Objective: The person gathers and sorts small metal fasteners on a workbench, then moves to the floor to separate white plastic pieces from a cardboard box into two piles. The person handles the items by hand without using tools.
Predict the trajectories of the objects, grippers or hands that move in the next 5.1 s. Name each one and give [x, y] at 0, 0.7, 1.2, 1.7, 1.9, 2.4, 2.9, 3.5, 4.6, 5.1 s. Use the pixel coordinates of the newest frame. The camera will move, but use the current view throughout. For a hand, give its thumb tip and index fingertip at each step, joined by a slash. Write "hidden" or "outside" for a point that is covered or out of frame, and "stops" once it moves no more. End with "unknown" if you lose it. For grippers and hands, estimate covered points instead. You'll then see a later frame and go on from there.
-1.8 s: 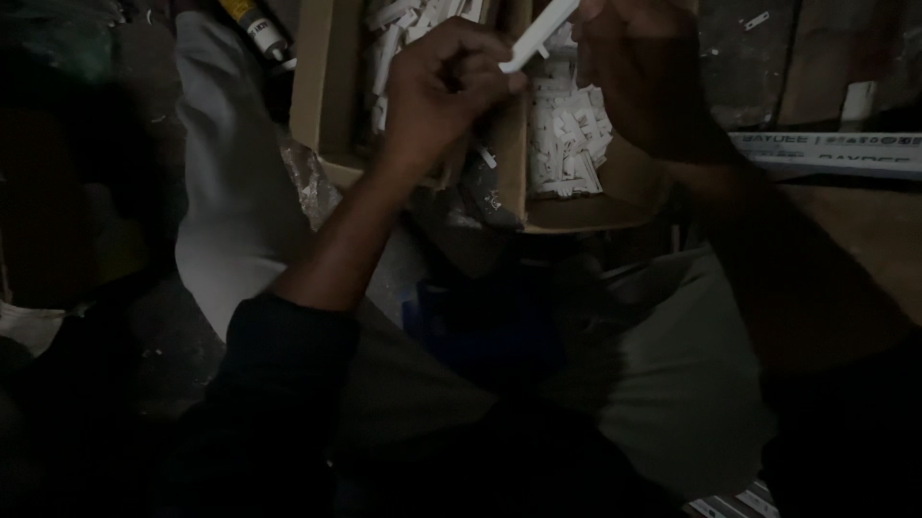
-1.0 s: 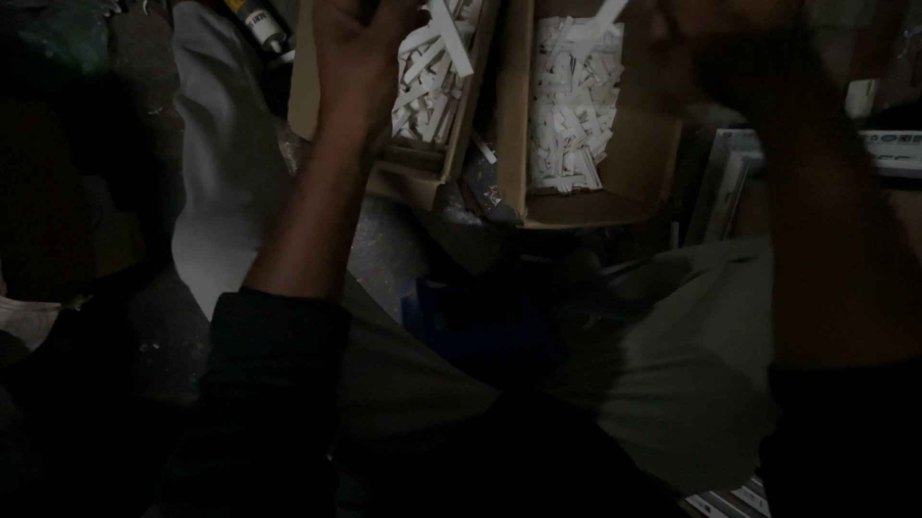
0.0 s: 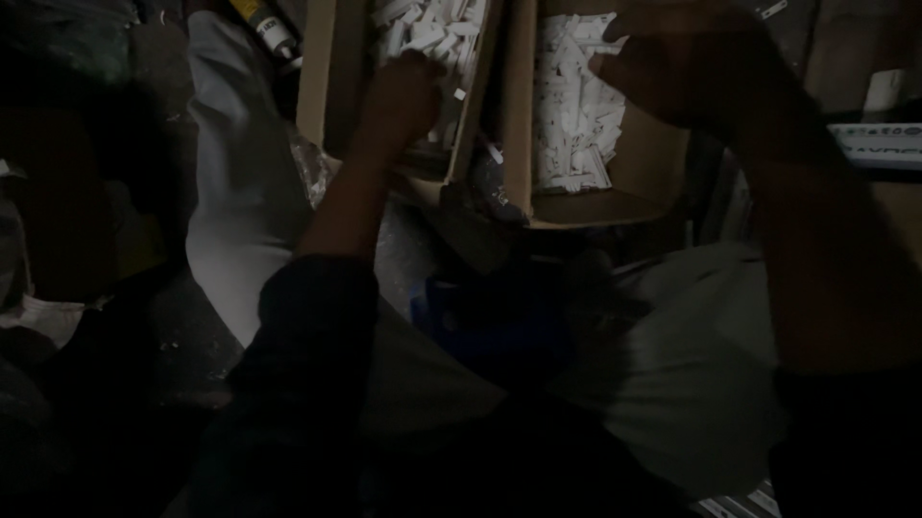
white plastic piece: hidden hidden hidden outside [587, 14] [541, 103] [550, 89] [633, 50] [583, 107] [503, 99]
left hand: [438, 80]/[446, 59] [445, 109]/[449, 86] [428, 29]/[437, 10] [518, 32]/outside [574, 74]/outside [554, 66]/[562, 19] [552, 109]/[561, 85] [456, 26]/outside [503, 132]/[548, 115] [499, 115]/[506, 78]
right hand: [594, 73]/[618, 51] [579, 107]/[587, 70] [579, 49]/[597, 19] outside [624, 5]/[621, 17] [565, 93]/[572, 56] [568, 112]/[563, 102] [820, 37]/[769, 51] [861, 5]/[792, 22] [714, 8]/[700, 27]

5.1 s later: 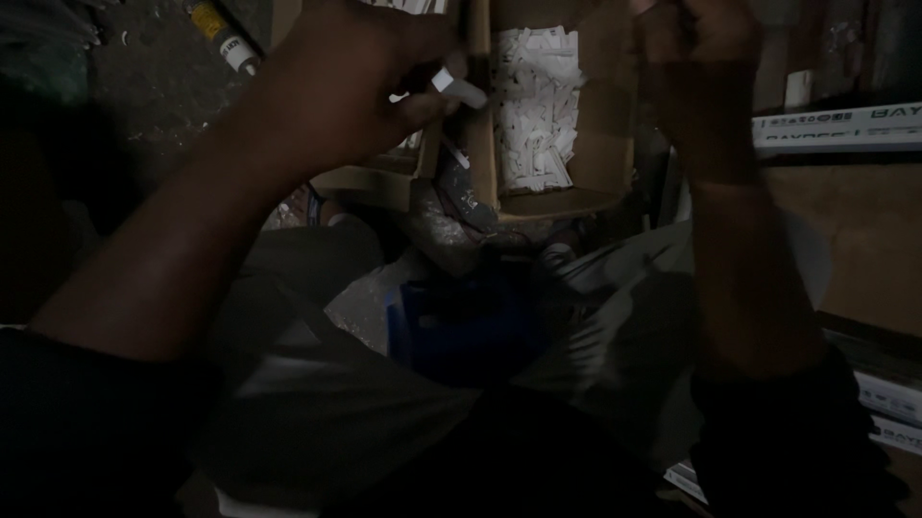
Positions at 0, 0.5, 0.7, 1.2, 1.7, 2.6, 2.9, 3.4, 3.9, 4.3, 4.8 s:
white plastic piece: [458, 89] [548, 53] [586, 96] hidden hidden hidden hidden hidden hidden hidden hidden
white plastic piece: hidden hidden hidden hidden hidden [492, 36] [495, 58] [484, 85] [489, 100] [500, 86] [512, 27]
left hand: [455, 104]/[459, 68] [477, 70]/[473, 4] [402, 73]/[396, 32] [386, 137]/[387, 126] [365, 74]/[390, 51] [464, 17]/[470, 1] [491, 45]/[491, 14] [503, 71]/[508, 37] [520, 81]/[523, 39] [518, 57]/[518, 18] [513, 85]/[521, 2]
right hand: [643, 4]/[634, 24] [557, 92]/[568, 77] [593, 75]/[610, 18] [580, 64]/[602, 25] [557, 72]/[567, 27] [502, 85]/[519, 55] [528, 67]/[531, 53] [509, 95]/[516, 84] [512, 95]/[513, 97] [528, 77]/[528, 92] [519, 87]/[512, 101]

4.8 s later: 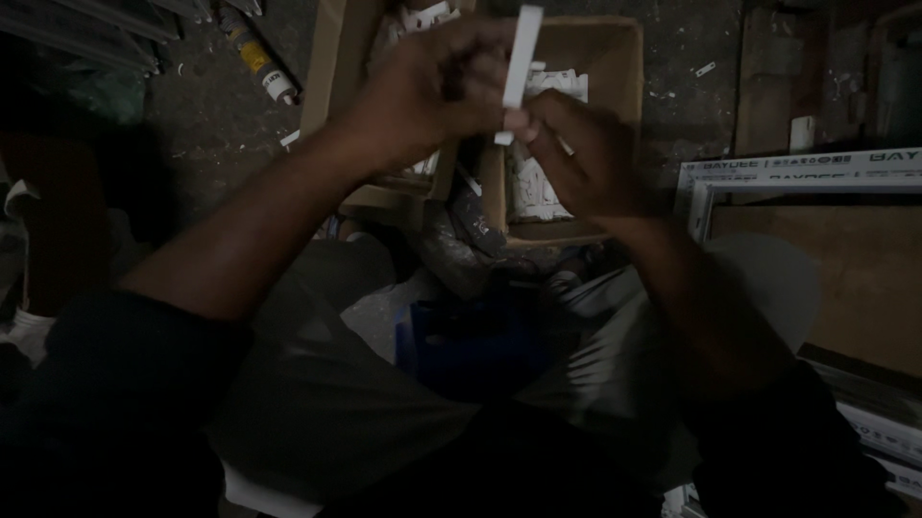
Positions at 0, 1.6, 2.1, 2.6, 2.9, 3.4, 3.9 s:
white plastic piece: [519, 72] [552, 99] hidden hidden hidden hidden hidden
white plastic piece: hidden hidden hidden [424, 65] [518, 141] [516, 141] [521, 152]
right hand: [524, 123]/[518, 135] [560, 111]/[566, 89] [572, 126]/[583, 85] [553, 118]/[563, 98] [525, 137]/[534, 137] [533, 143]/[549, 155] [539, 157]/[548, 171]

